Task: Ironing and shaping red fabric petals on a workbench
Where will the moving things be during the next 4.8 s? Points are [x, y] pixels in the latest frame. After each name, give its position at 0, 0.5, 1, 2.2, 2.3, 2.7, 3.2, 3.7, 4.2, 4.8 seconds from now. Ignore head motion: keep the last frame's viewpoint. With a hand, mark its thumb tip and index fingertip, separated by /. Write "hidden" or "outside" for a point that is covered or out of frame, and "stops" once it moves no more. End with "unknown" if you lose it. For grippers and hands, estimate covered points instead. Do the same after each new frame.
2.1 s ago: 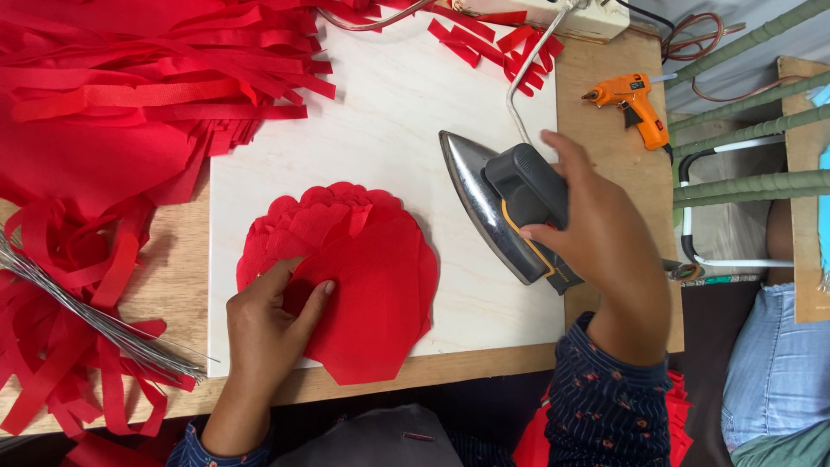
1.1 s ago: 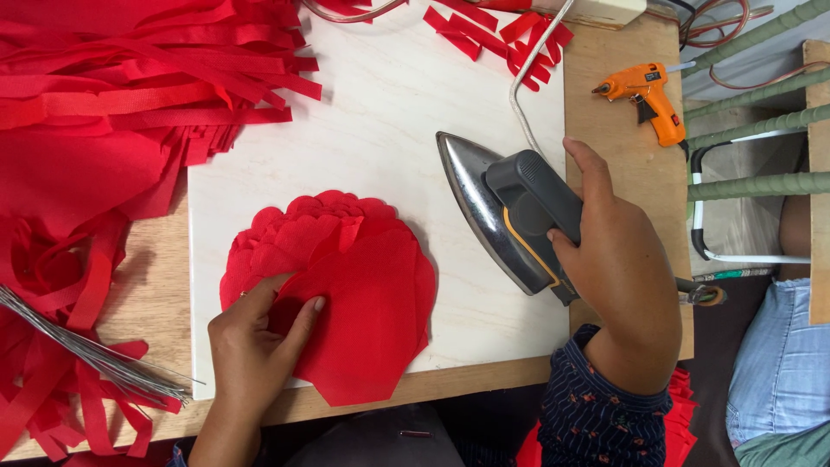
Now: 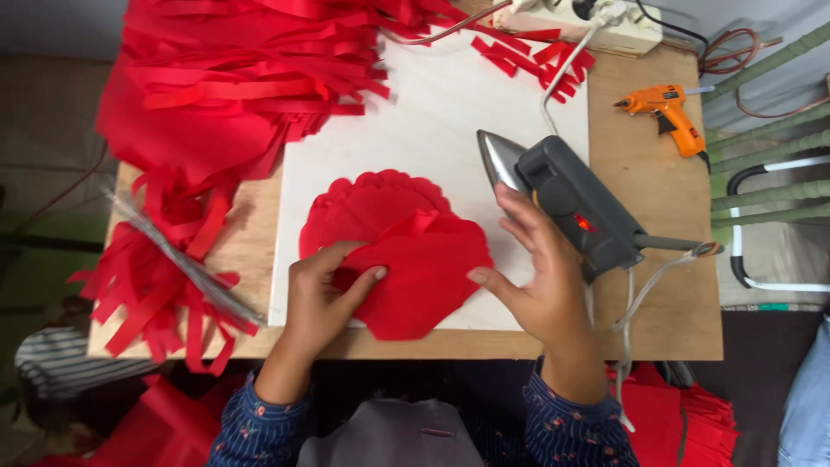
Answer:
red scalloped fabric petal: [412, 278] [407, 330] [390, 287] [395, 246] [398, 240] [408, 243] [412, 246] [423, 250] [423, 280] [548, 365]
left hand: [381, 267]/[375, 248] [378, 332]/[372, 308] [360, 270]/[348, 246] [335, 229]/[322, 218] [332, 219]/[319, 204] [366, 231]/[355, 219] [368, 237]/[358, 229] [381, 248]/[370, 235] [391, 287]/[390, 265] [359, 264]/[357, 285]
right hand: [474, 273]/[505, 198] [444, 305]/[459, 297] [435, 260]/[445, 254] [434, 277]/[423, 263] [439, 272]/[425, 260] [462, 259]/[426, 252] [439, 278]/[438, 273] [482, 272]/[473, 263] [460, 292]/[508, 231] [596, 406]/[591, 378]

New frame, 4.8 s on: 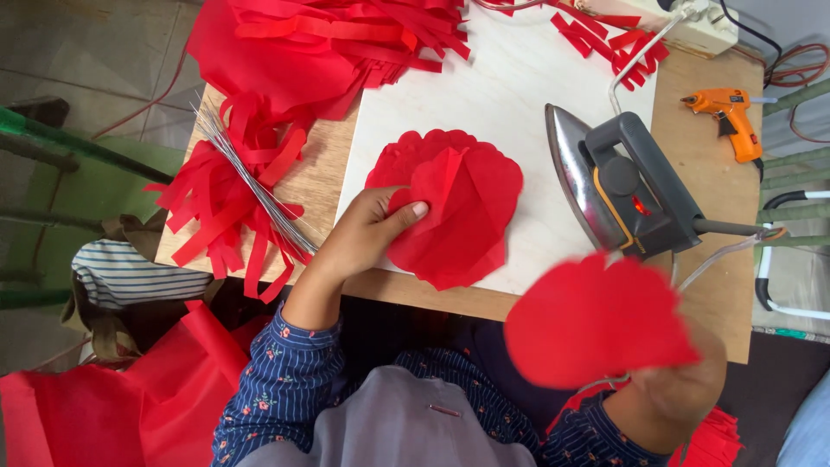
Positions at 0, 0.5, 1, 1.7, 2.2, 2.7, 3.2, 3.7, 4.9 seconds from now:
red scalloped fabric petal: [597, 322] [493, 300] [486, 267] [484, 317] [491, 188] [468, 203] stops
red scalloped fabric petal: [460, 215] [510, 218] hidden hidden hidden hidden hidden hidden hidden
left hand: [426, 205]/[420, 227] [456, 254]/[463, 268] [430, 241]/[455, 243] [449, 281]/[446, 271] [423, 270]/[427, 249] [424, 193]/[406, 167] [417, 186]/[416, 166] [413, 182]/[419, 178] [455, 172]/[459, 136]
right hand: [643, 361]/[640, 336] [548, 277]/[555, 245] [540, 257]/[551, 255] [531, 299]/[530, 287] [523, 238]/[509, 233] [432, 268]/[438, 225] [464, 247]/[448, 230] [469, 258]/[459, 235] [450, 253]/[435, 215]

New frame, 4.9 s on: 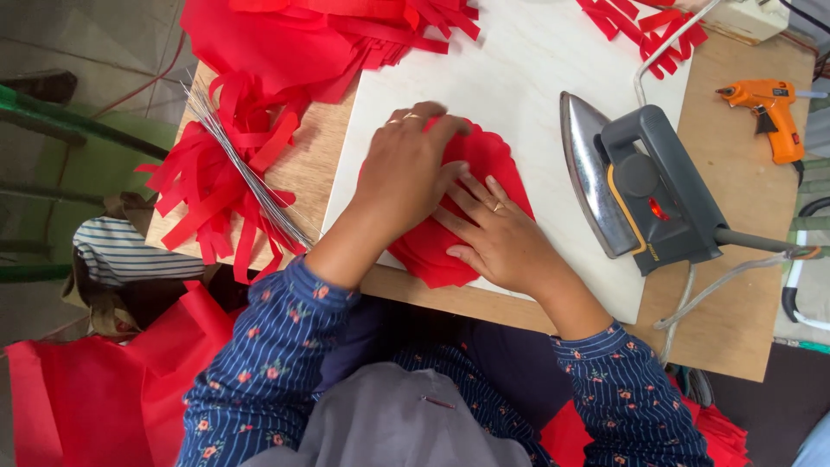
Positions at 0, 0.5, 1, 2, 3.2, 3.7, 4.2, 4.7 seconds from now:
left hand: [453, 165]/[459, 127] [394, 54]/[406, 48] [53, 203]/[68, 194] [390, 238]/[387, 235] [408, 211]/[425, 170] [402, 212]/[423, 171] [404, 224]/[411, 182] [400, 238]/[427, 229]

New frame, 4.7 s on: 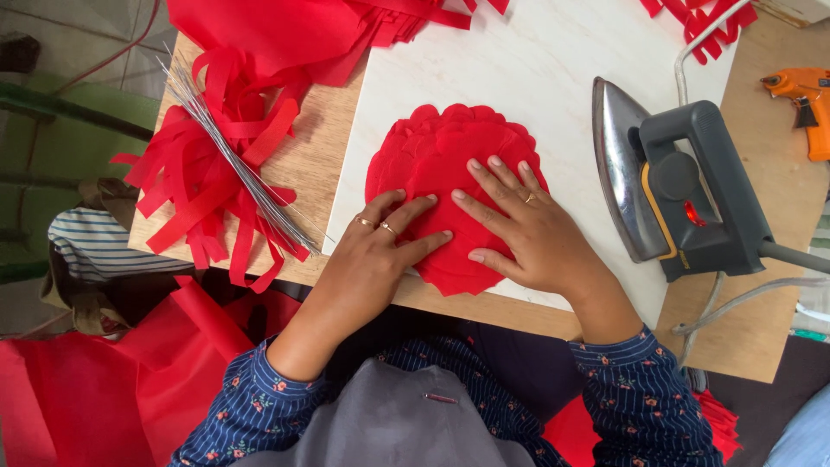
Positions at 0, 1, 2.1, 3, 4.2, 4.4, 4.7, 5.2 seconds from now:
left hand: [415, 248]/[446, 239] [412, 251]/[449, 233] [411, 246]/[453, 233] [409, 245]/[450, 234] [474, 227]/[475, 192] [491, 240]/[476, 192] [500, 249]/[476, 196] [501, 248]/[477, 196]
right hand: [468, 258]/[453, 198] [555, 276]/[527, 258] [550, 271]/[522, 255] [498, 239]/[513, 233] [495, 252]/[486, 220] [515, 262]/[509, 235] [529, 295]/[532, 266] [528, 298]/[535, 265]

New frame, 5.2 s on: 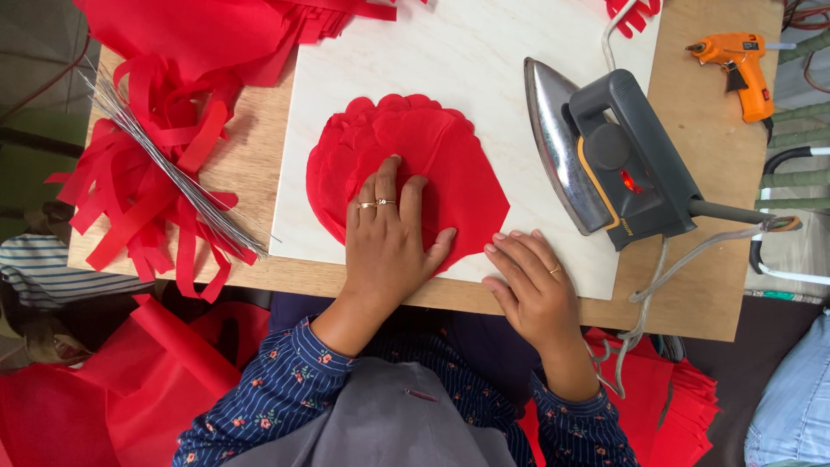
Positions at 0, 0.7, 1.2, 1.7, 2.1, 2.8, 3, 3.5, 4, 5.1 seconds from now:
left hand: [451, 233]/[420, 184] [443, 238]/[416, 184] [434, 228]/[410, 178] [437, 234]/[376, 161] [431, 234]/[373, 158] [459, 241]/[376, 157] [460, 241]/[376, 156] [461, 241]/[378, 156] [454, 237]/[382, 157] [421, 218]/[399, 160]
right hand: [481, 280]/[484, 247] [418, 240]/[406, 185] [427, 210]/[409, 158] [423, 217]/[418, 149] [421, 218]/[419, 151] [509, 390]/[493, 403] [503, 438]/[512, 441] [512, 456]/[515, 464] [418, 212]/[391, 176] [422, 215]/[400, 176]

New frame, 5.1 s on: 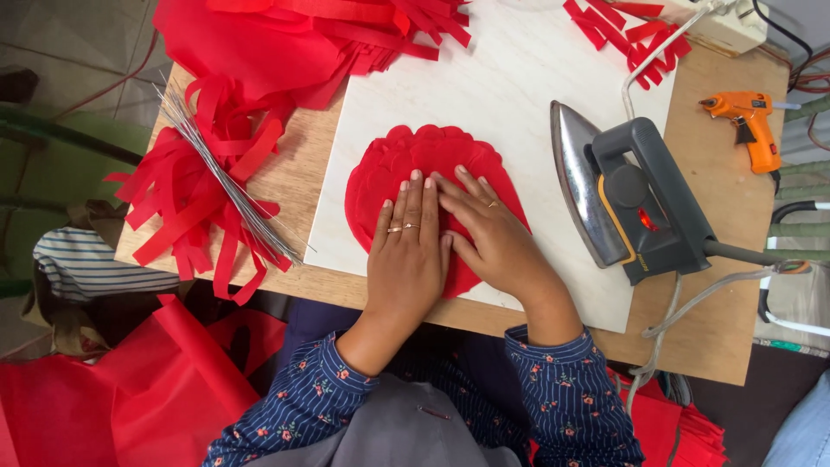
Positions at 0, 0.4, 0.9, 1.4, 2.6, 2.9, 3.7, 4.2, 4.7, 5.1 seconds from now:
grey electric iron: [626, 193] [626, 193] [626, 193] [626, 193] [559, 219] [567, 205] [530, 207] [509, 192] [522, 232] [484, 184]
left hand: [446, 239]/[432, 183] [460, 248]/[425, 183] [460, 250]/[416, 180] [465, 253]/[416, 177] [463, 254]/[414, 178] [463, 253]/[414, 178] [464, 255]/[412, 178] [463, 254]/[412, 179] [464, 254]/[414, 179] [465, 256]/[408, 183]
right hand: [447, 236]/[431, 197] [446, 239]/[450, 174] [445, 239]/[456, 173] [552, 188]/[578, 134] [537, 203]/[588, 195] [547, 183]/[603, 184] [511, 194]/[569, 189] [488, 166]/[547, 166] [508, 217]/[566, 215] [464, 152]/[521, 151]

